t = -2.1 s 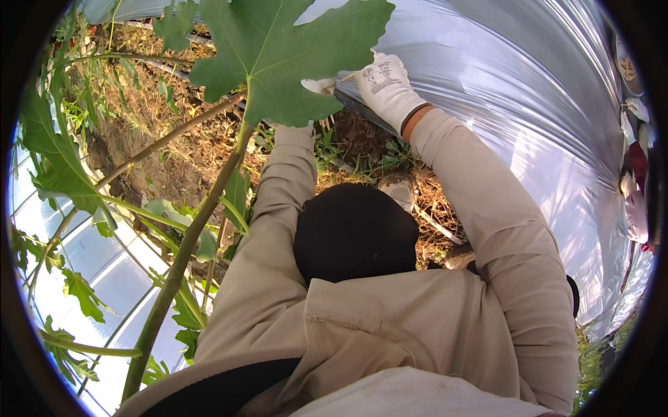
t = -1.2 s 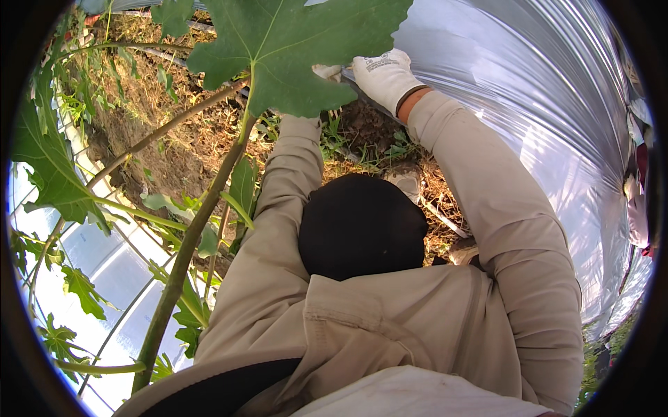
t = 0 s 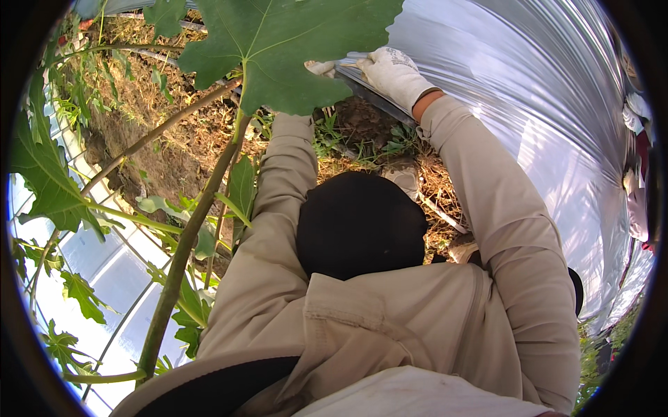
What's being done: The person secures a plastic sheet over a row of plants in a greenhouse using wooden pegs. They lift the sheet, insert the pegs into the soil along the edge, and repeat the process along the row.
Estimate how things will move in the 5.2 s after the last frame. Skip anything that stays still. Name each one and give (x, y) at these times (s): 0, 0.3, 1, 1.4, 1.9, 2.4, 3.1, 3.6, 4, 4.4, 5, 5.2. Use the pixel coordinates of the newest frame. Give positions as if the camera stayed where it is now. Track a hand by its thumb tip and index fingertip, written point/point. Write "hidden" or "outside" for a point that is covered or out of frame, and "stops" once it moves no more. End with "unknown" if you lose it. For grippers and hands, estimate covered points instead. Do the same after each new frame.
bundle of wooden pegs: hidden (323, 106) (318, 106) (319, 107) (322, 108) (330, 99) (321, 91) (314, 85) (344, 106) (550, 280) hidden hidden
silver plastic sheet: (514, 104) (514, 120) (516, 124) (515, 125) (515, 124) (510, 121) (494, 105) (563, 100) hidden hidden hidden hidden
left hand: (331, 64)/(326, 57) (328, 67)/(325, 58) (328, 69)/(325, 64) (328, 68)/(325, 62) (328, 70)/(326, 62) (331, 70)/(325, 62) (319, 71)/(317, 66) (328, 69)/(324, 63) (350, 79)/(350, 77) (581, 242)/(582, 221) unknown
right hand: (358, 62)/(368, 66) (360, 71)/(358, 86) (359, 74)/(369, 75) (364, 67)/(361, 62) (353, 75)/(349, 82) (340, 72)/(345, 80) (327, 65)/(332, 67) (498, 92)/(497, 96) (599, 244)/(589, 237) (511, 370)/(538, 355) (468, 394)/(486, 376) outside/(511, 402)

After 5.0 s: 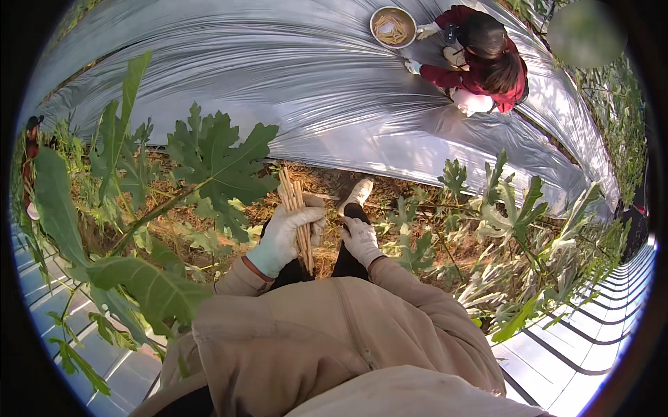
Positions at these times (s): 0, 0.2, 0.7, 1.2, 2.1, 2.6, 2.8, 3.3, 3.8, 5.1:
bundle of wooden pegs: (297, 217) (271, 243) (265, 326) (299, 339) (349, 343) (286, 345) (239, 345) (200, 335) (89, 283) (37, 190)
left hand: (316, 212)/(319, 208) (295, 256)/(298, 246) (264, 316)/(264, 311) (288, 333)/(287, 332) (338, 337)/(338, 339) (277, 339)/(277, 341) (230, 340)/(230, 341) (193, 330)/(193, 330) (82, 277)/(83, 276) (34, 183)/(34, 182)
right hand: (343, 232)/(345, 220) (357, 221)/(360, 213) (369, 201)/(369, 189) (340, 241)/(338, 227) (266, 330)/(259, 332) (154, 275)/(143, 273) (124, 256)/(117, 256) (105, 232)/(99, 206) (121, 230)/(120, 213) (55, 243)/(59, 238)

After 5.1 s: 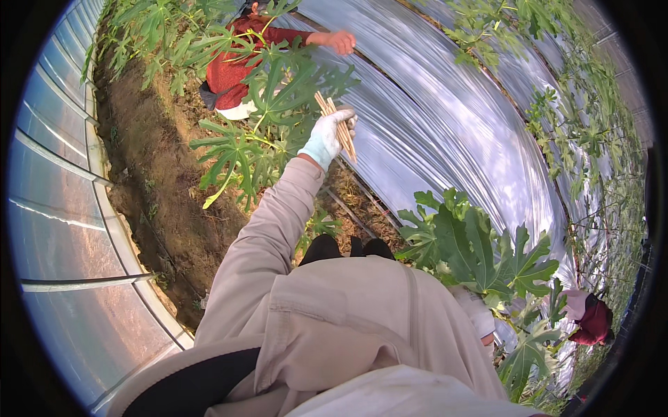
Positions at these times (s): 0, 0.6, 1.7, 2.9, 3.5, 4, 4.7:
bundle of wooden pegs: (336, 125) (328, 95) (224, 279) (168, 301) (186, 329) (111, 197) (135, 240)
left hand: (350, 112)/(349, 111) (334, 82)/(335, 80) (203, 271)/(199, 266) (159, 293)/(158, 293) (181, 319)/(180, 321) (108, 186)/(109, 184) (135, 231)/(134, 233)
right hand: (441, 301)/(443, 298) (358, 112)/(364, 119) (335, 59)/(338, 72) (239, 203)/(242, 202) (185, 196)/(190, 193) (238, 232)/(251, 232) (115, 116)/(118, 119)

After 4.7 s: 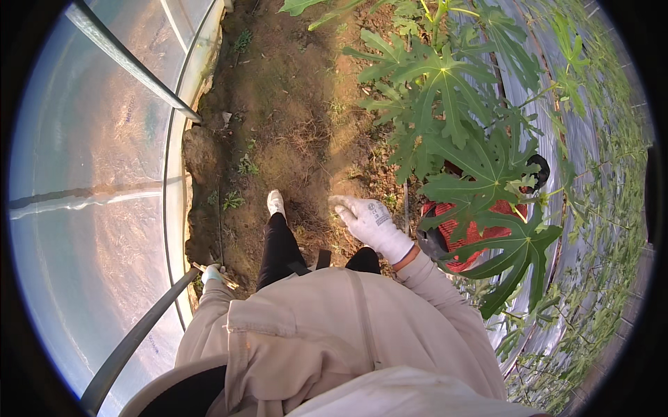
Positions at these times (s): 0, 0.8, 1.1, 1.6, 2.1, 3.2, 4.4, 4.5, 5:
bundle of wooden pegs: (214, 275) (214, 43) (191, 64) outside outside outside outside outside outside
left hand: (217, 261)/(215, 261) (224, 39)/(223, 38) (201, 58)/(201, 57) outside outside outside outside outside outside
right hand: (341, 211)/(335, 204) (335, 163)/(337, 169) (333, 2)/(336, 5) (365, 1)/(366, 8) outside outside outside outside outside

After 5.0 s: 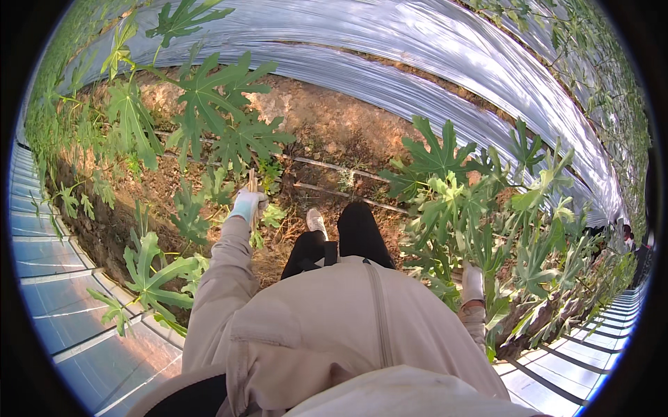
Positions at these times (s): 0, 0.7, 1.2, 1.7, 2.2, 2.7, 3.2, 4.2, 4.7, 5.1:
bundle of wooden pegs: (253, 198) (299, 103) (315, 84) (306, 122) (320, 121) (314, 110) (325, 101) (333, 96) (316, 108) (313, 118)
silver plastic sheet: (365, 83) (365, 83) (365, 83) (365, 83) (365, 83) (353, 80) (355, 80) (360, 79) (347, 87) (342, 87)
left hand: (265, 197)/(263, 192) (311, 105)/(310, 100) (326, 89)/(328, 85) (319, 118)/(318, 118) (329, 116)/(328, 116) (320, 103)/(321, 104) (329, 95)/(331, 96) (333, 89)/(334, 87) (324, 101)/(324, 102) (320, 113)/(321, 113)
right hand: (462, 259)/(459, 261) (367, 130)/(368, 131) (368, 151)/(371, 152) (389, 144)/(386, 145) (359, 135)/(361, 140) (376, 108)/(377, 98) (379, 98)/(380, 95) (386, 88)/(386, 83) (362, 99)/(368, 88) (345, 111)/(345, 105)

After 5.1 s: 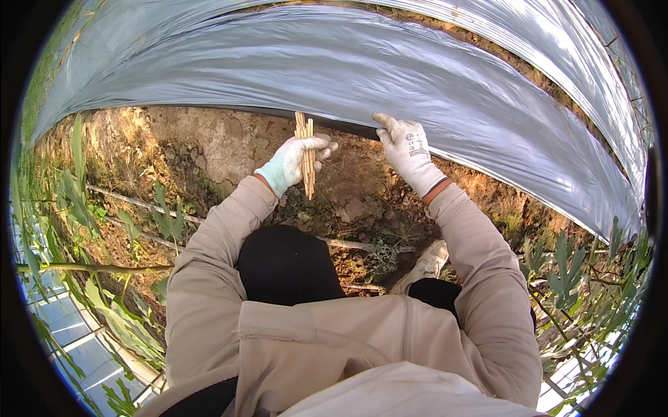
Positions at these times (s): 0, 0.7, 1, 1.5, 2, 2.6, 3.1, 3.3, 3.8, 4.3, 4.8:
bundle of wooden pegs: (306, 154) (261, 178) (251, 181) (236, 180) (241, 211) (221, 189) (218, 221) (218, 232) (221, 226) (214, 214) (212, 211)
silver plastic sheet: (365, 73) (332, 101) (292, 121) (274, 129) (253, 145) (255, 138) (302, 137) (304, 185) (235, 175) (394, 150) (424, 144)
left hand: (320, 141)/(323, 138) (264, 161)/(269, 154) (248, 163)/(249, 161) (237, 165)/(238, 165) (239, 196)/(237, 197) (222, 173)/(223, 174) (222, 202)/(224, 202) (218, 221)/(220, 223) (226, 220)/(225, 221) (221, 214)/(219, 209) (227, 188)/(225, 185)
right hand: (380, 131)/(376, 116) (377, 176)/(374, 166) (370, 195)/(366, 187) (368, 199)/(366, 193) (368, 216)/(366, 214) (371, 221)/(370, 220) (368, 220)/(367, 216) (365, 221)/(365, 218) (367, 233)/(365, 229) (357, 248)/(359, 245) (355, 253)/(350, 240)

